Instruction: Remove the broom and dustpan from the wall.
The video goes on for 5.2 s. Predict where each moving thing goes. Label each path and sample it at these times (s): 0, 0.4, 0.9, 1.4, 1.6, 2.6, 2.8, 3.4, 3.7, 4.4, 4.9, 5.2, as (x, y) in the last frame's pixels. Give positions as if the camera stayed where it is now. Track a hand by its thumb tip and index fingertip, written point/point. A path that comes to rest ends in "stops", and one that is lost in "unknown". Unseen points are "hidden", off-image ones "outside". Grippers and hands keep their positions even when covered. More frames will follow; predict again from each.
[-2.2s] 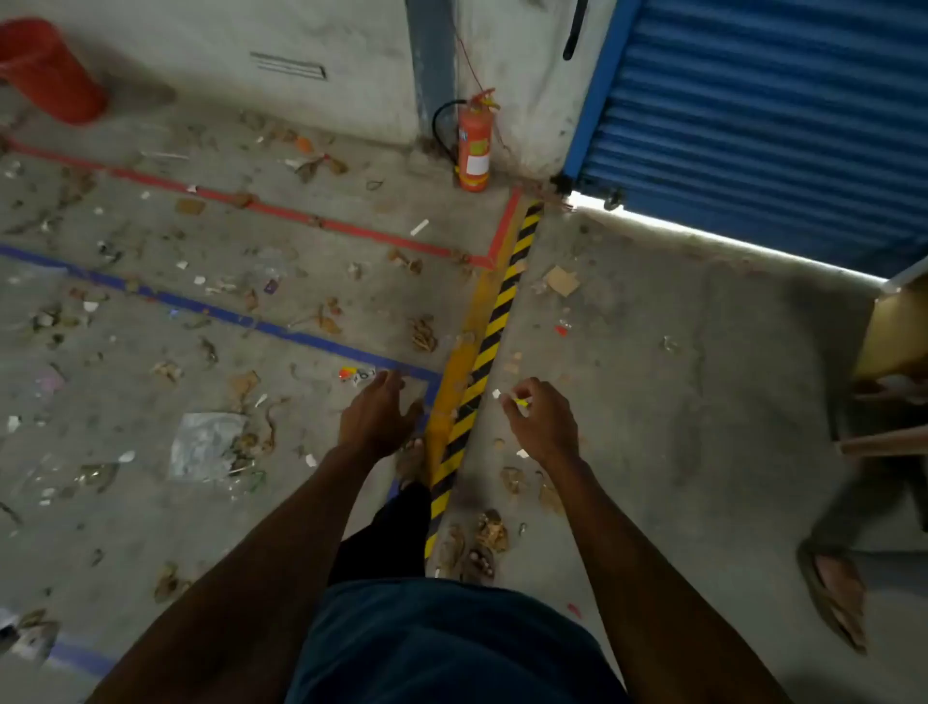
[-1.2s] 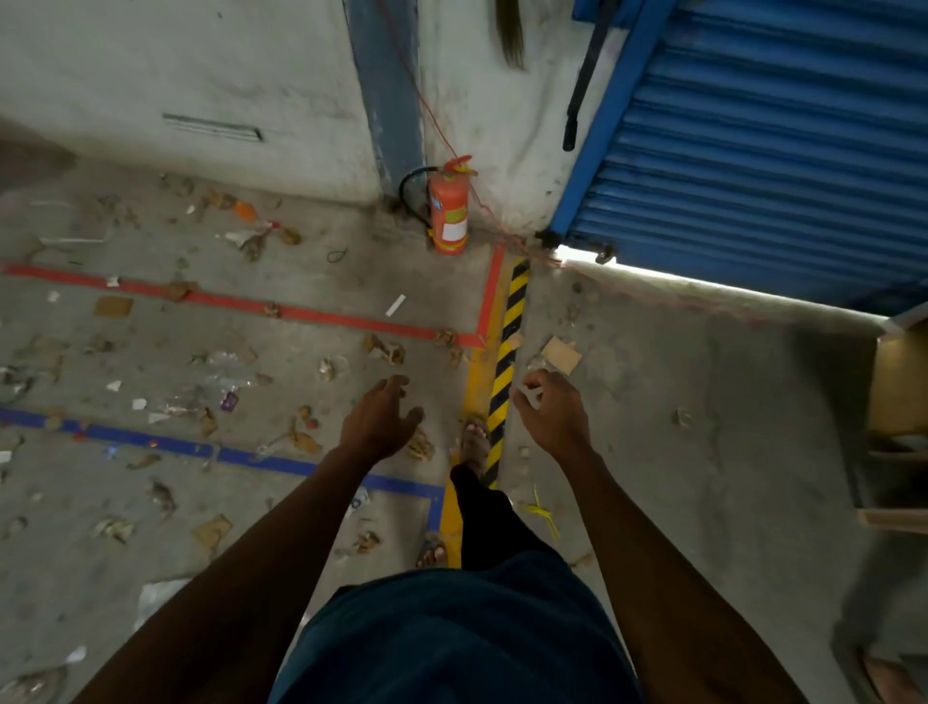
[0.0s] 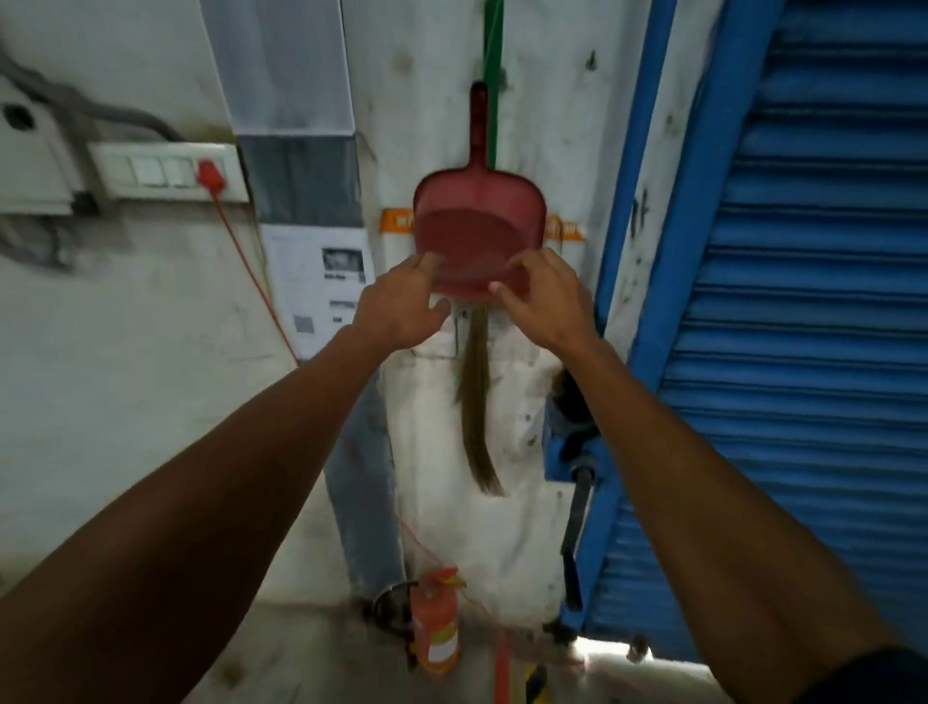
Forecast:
red plastic dustpan: (478, 225) (478, 225) (479, 220) (488, 215) (491, 204) (488, 202) (487, 192) (485, 188) (500, 202) (442, 213) (497, 188) outside
left hand: (452, 300)/(441, 263) (451, 177)/(443, 144) (482, 70)/(474, 80) (490, 17)/(494, 28) outside outside outside outside outside (454, 167)/(456, 166) (497, 154)/(493, 145) (504, 100)/(517, 67)
right hand: (495, 283)/(509, 270) (477, 158)/(498, 144) (472, 115)/(483, 105) (481, 90)/(485, 100) (485, 61)/(491, 77) (481, 31)/(487, 51) (488, 24)/(492, 46) (504, 27)/(507, 43) (522, 53)/(522, 61) (524, 81)/(516, 86) (651, 75)/(515, 236) (675, 17)/(525, 126)

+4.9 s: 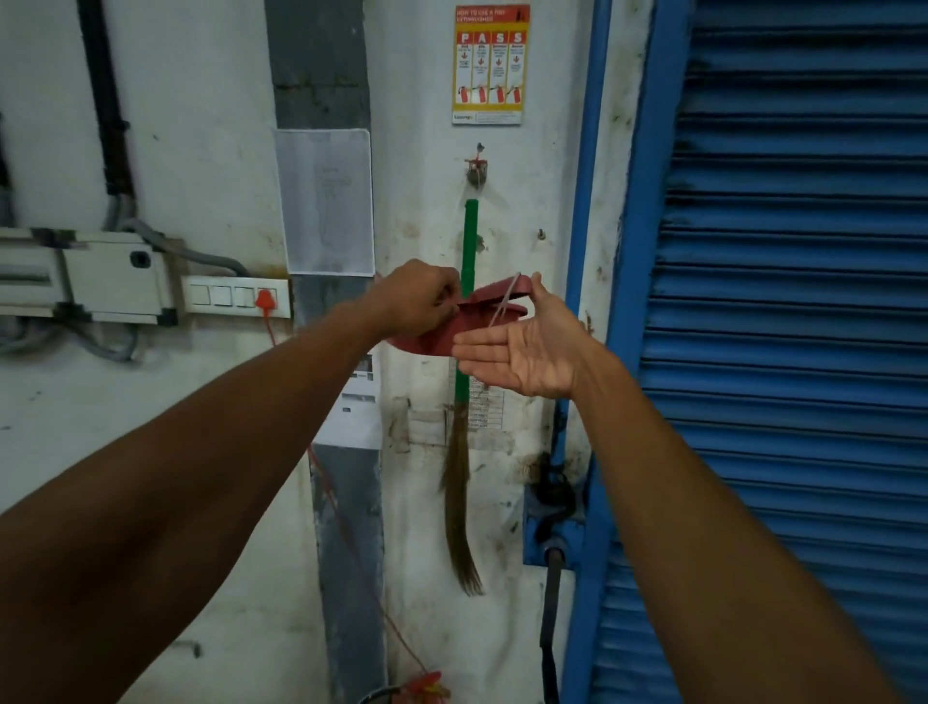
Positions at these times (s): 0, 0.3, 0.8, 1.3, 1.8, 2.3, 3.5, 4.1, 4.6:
red plastic dustpan: (452, 325) (462, 238) (494, 156) (471, 166) (453, 185) (483, 219) (537, 242) (535, 301) (509, 477)
grass broom with green handle: (461, 395) (461, 395) (461, 395) (461, 395) (461, 395) (461, 395) (460, 346) (426, 379) (335, 551)
left hand: (457, 304)/(456, 298) (453, 283)/(459, 269) (457, 243)/(465, 245) (438, 239)/(444, 241) (398, 235)/(415, 224) (427, 336)/(432, 328) (447, 359)/(461, 361) (428, 403)/(429, 397) (374, 564)/(391, 555)
right hand: (529, 274)/(457, 353) (528, 256)/(459, 300) (489, 235)/(474, 291) (466, 248)/(466, 289) (429, 266)/(453, 285) (460, 293)/(481, 304) (509, 305)/(532, 315) (511, 371)/(537, 381) (480, 553)/(507, 567)

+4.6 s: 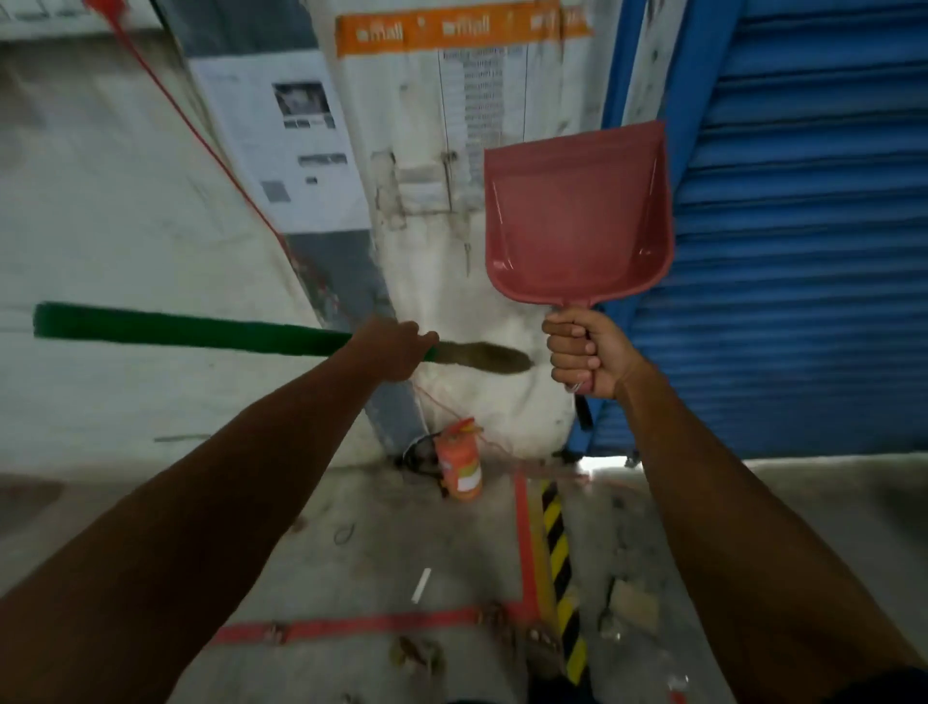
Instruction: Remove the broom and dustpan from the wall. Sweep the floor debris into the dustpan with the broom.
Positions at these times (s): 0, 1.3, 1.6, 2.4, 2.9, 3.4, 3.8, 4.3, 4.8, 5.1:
red plastic dustpan: (579, 221) (771, 522) (744, 530) (685, 559) (674, 623) (671, 650) (675, 679) (655, 673) (658, 683) (638, 673)
grass broom with green handle: (362, 345) (510, 508) (522, 493) (549, 507) (543, 553) (540, 568) (536, 566) (519, 594) (511, 551) (497, 595)
left hand: (412, 351)/(427, 338) (513, 523)/(536, 486) (533, 498)/(555, 470) (569, 504)/(576, 487) (547, 561)/(566, 553) (545, 572)/(560, 562) (532, 572)/(557, 560) (512, 594)/(532, 595) (518, 556)/(527, 535) (494, 601)/(515, 596)
right hand: (547, 321)/(582, 331) (690, 558)/(711, 582) (662, 549)/(676, 574) (632, 559)/(637, 579) (624, 612)/(626, 632) (620, 636)/(621, 657) (619, 659)/(619, 680) (597, 658)/(598, 679) (597, 663)/(598, 687) (579, 659)/(581, 682)

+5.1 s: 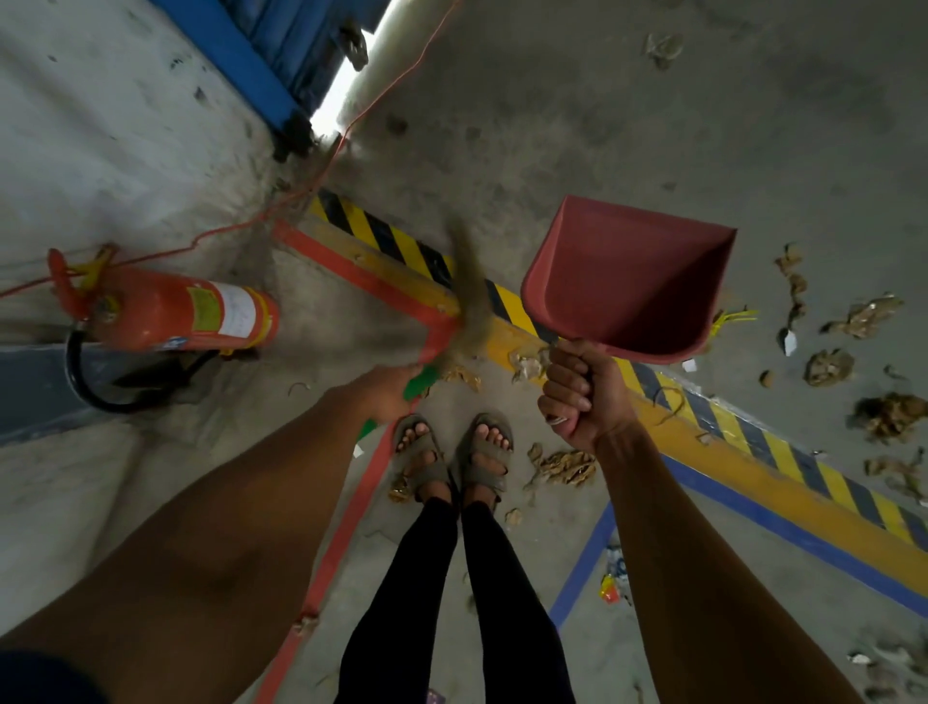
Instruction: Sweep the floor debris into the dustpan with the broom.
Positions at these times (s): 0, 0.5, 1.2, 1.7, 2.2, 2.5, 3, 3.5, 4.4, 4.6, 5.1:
red plastic dustpan: (628, 280) (581, 261) (601, 278) (644, 308) (742, 318) (753, 317) (796, 261) (791, 274) (732, 141) (743, 76) outside
grass broom with green handle: (407, 392) (320, 365) (357, 349) (418, 408) (461, 333) (509, 369) (547, 228) (546, 262) (505, 202) (523, 75) outside
left hand: (411, 406)/(422, 366) (333, 364)/(309, 334) (358, 363)/(350, 319) (434, 416)/(465, 383) (467, 342)/(468, 299) (509, 384)/(541, 350) (552, 241)/(569, 196) (546, 274)/(579, 259) (505, 211)/(544, 202) (520, 89)/(545, 49) outside
right hand: (554, 351)/(582, 373) (516, 339)/(544, 358) (530, 349)/(557, 369) (567, 367)/(592, 391) (647, 359)/(670, 386) (659, 359)/(681, 388) (691, 309)/(715, 338) (688, 301)/(703, 328) (633, 183)/(646, 206) (641, 129)/(656, 149) (675, 54)/(692, 72)

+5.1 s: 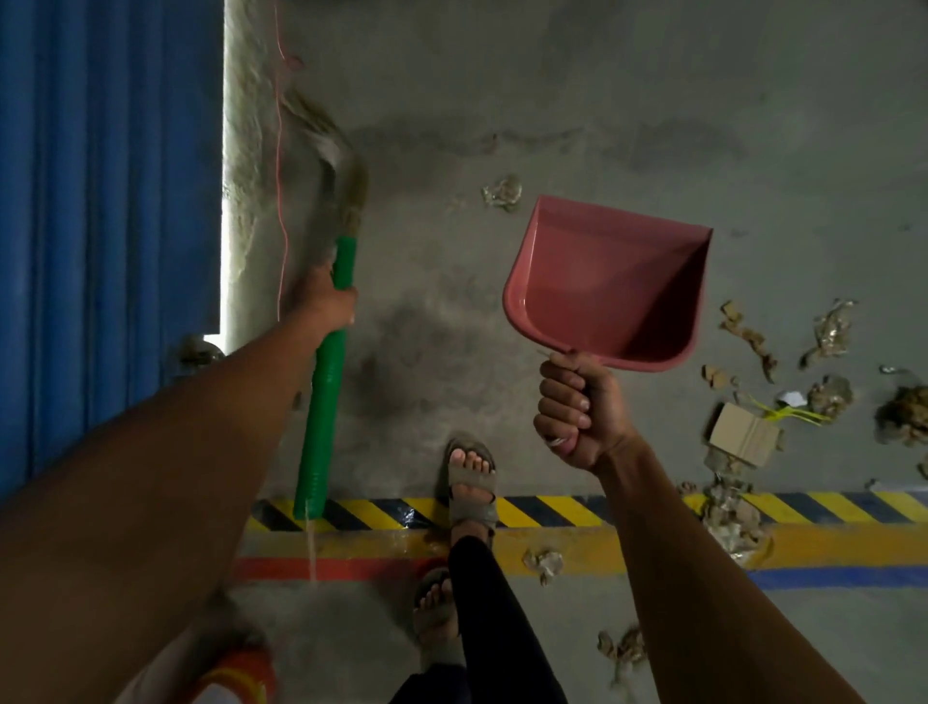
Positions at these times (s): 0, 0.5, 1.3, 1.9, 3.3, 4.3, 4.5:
red plastic dustpan: (608, 284) (658, 225) (682, 266) (799, 283) outside outside outside
grass broom with green handle: (339, 290) (425, 292) (478, 299) (532, 293) (669, 131) outside outside
small crumpled clear wrapper: (502, 192) (688, 372) hidden hidden hidden hidden hidden
left hand: (352, 296)/(343, 271) (428, 301)/(463, 272) (474, 309)/(502, 284) (530, 309)/(541, 273) (653, 137)/(686, 114) outside outside
right hand: (545, 366)/(576, 387) (589, 302)/(619, 321) (600, 319)/(623, 351) (696, 334)/(719, 367) (841, 140)/(865, 167) outside outside

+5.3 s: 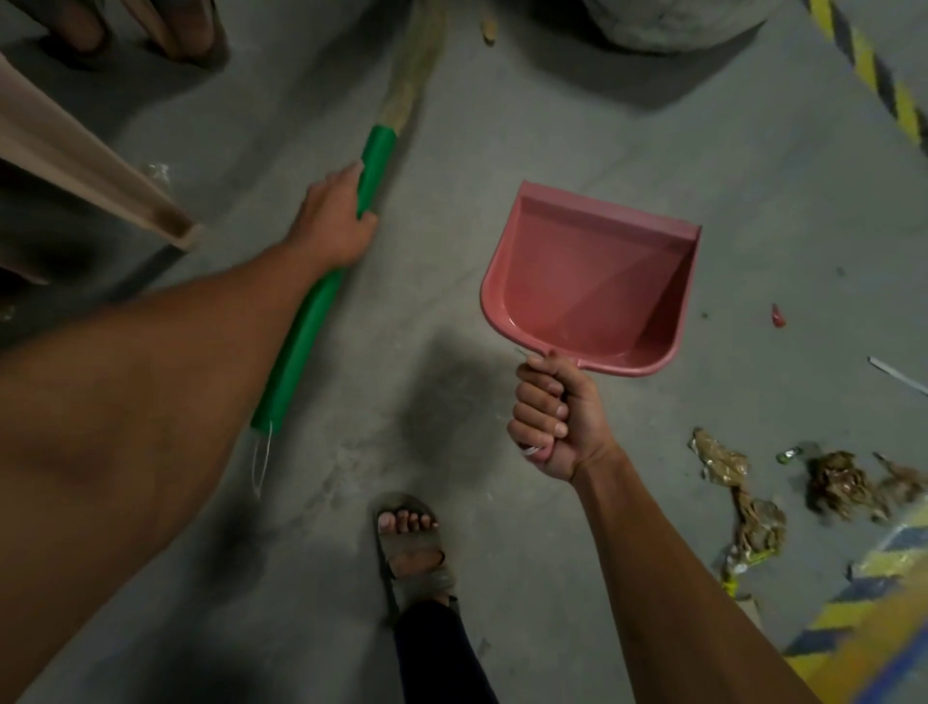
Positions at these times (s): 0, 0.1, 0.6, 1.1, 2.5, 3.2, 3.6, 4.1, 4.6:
red plastic dustpan: (590, 280) (605, 288) (694, 371) (792, 611) outside outside outside outside outside
grass broom with green handle: (362, 192) (391, 188) (435, 329) (510, 491) (535, 601) (521, 613) (552, 490) (739, 538) (840, 343)
shiny crumpled brown tape: (719, 459) (719, 459) (719, 459) hidden (814, 455) (806, 422) (806, 422) hidden hidden
crumpled brown paper wad: (841, 483) (841, 483) (841, 483) (841, 483) (841, 483) (841, 483) (841, 483) outside outside
left hand: (367, 218)/(352, 173) (391, 213)/(389, 181) (413, 354)/(440, 301) (483, 529)/(510, 477) (516, 650)/(528, 570) (494, 648)/(534, 580) (550, 531)/(543, 459) (715, 551)/(747, 518) (814, 382)/(839, 325)
right hand: (522, 368)/(553, 393) (537, 372)/(567, 397) (599, 440)/(632, 475) (661, 641)/(695, 702) outside outside outside outside outside

